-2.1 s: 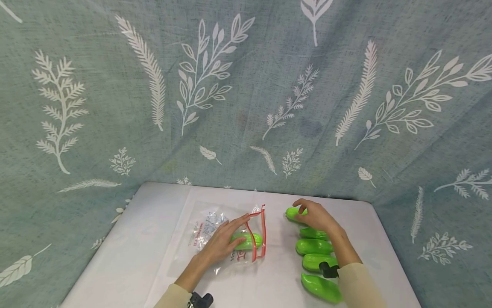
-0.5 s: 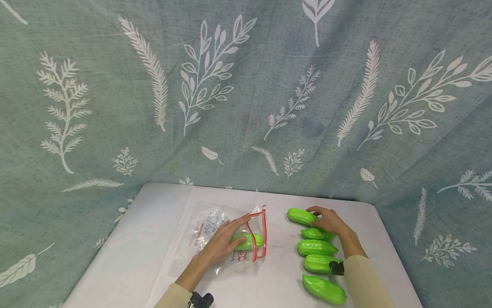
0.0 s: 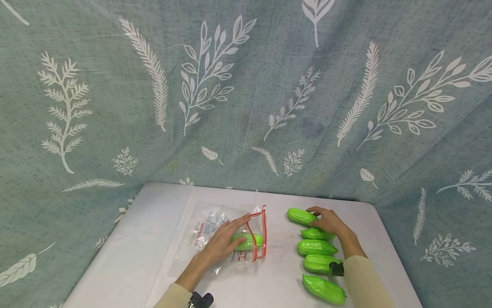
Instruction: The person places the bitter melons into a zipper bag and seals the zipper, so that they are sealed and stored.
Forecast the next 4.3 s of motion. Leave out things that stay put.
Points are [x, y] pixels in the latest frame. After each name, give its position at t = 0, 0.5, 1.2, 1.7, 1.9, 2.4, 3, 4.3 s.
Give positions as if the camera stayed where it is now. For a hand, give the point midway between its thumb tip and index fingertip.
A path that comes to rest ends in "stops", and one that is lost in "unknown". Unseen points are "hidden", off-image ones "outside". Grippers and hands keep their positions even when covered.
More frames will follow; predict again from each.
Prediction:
green bitter melon: [304, 217] [303, 216] [297, 214] [293, 218] [290, 221] [283, 224] [273, 229] [265, 231]
right hand: [298, 216] [298, 216] [292, 214] [288, 219] [286, 222] [278, 226] [268, 230] [260, 232]

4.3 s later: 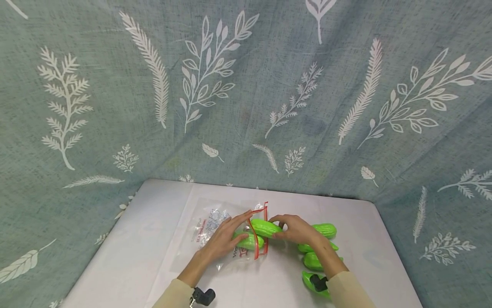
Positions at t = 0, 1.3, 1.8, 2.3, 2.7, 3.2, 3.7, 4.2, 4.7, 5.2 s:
green bitter melon: [266, 228] [262, 230] [260, 230] [257, 230] [256, 230] [256, 234] stops

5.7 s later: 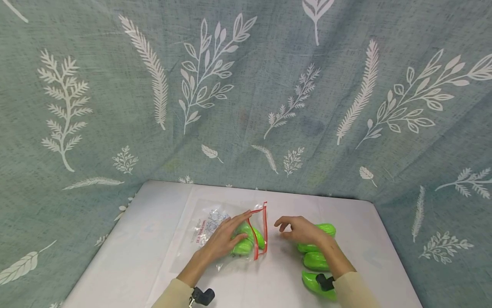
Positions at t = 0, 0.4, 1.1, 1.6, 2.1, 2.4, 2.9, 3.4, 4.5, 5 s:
green bitter melon: [323, 230] [323, 230] [323, 230] [318, 231] [318, 231] [319, 230] [319, 229] [317, 229] [311, 223] [306, 220]
right hand: [268, 231] [288, 225] [314, 225] [316, 230] [317, 231] [318, 231] [317, 229] [316, 228] [309, 223] [305, 220]

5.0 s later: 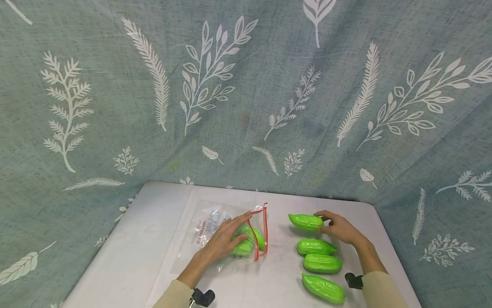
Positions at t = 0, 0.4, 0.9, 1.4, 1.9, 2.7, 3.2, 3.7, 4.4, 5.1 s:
green bitter melon: [306, 222] [301, 221] [291, 222] [285, 222] [280, 222] [276, 223] [272, 224] [270, 225] [268, 225] [266, 224]
right hand: [305, 221] [299, 221] [290, 221] [284, 221] [279, 222] [275, 222] [272, 223] [270, 224] [267, 223] [265, 223]

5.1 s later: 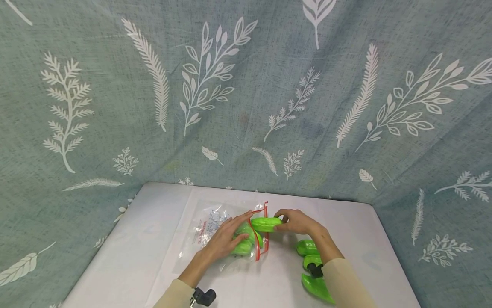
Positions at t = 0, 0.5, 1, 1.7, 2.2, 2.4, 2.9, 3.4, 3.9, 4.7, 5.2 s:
green bitter melon: [265, 224] [263, 224] [262, 224] [261, 225] [260, 225] [260, 225] [258, 225] [257, 225] [255, 225] [253, 225] [251, 226]
right hand: [264, 223] [262, 223] [260, 223] [260, 224] [260, 224] [260, 225] [259, 226] [258, 226] [257, 226] [256, 226] [253, 227]

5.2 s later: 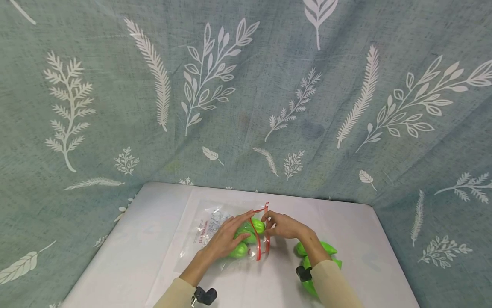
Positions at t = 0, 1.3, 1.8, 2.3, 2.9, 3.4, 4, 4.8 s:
right hand: [254, 227] [251, 229] [250, 230] [251, 229] [255, 228] [269, 228] [289, 230] [308, 240]

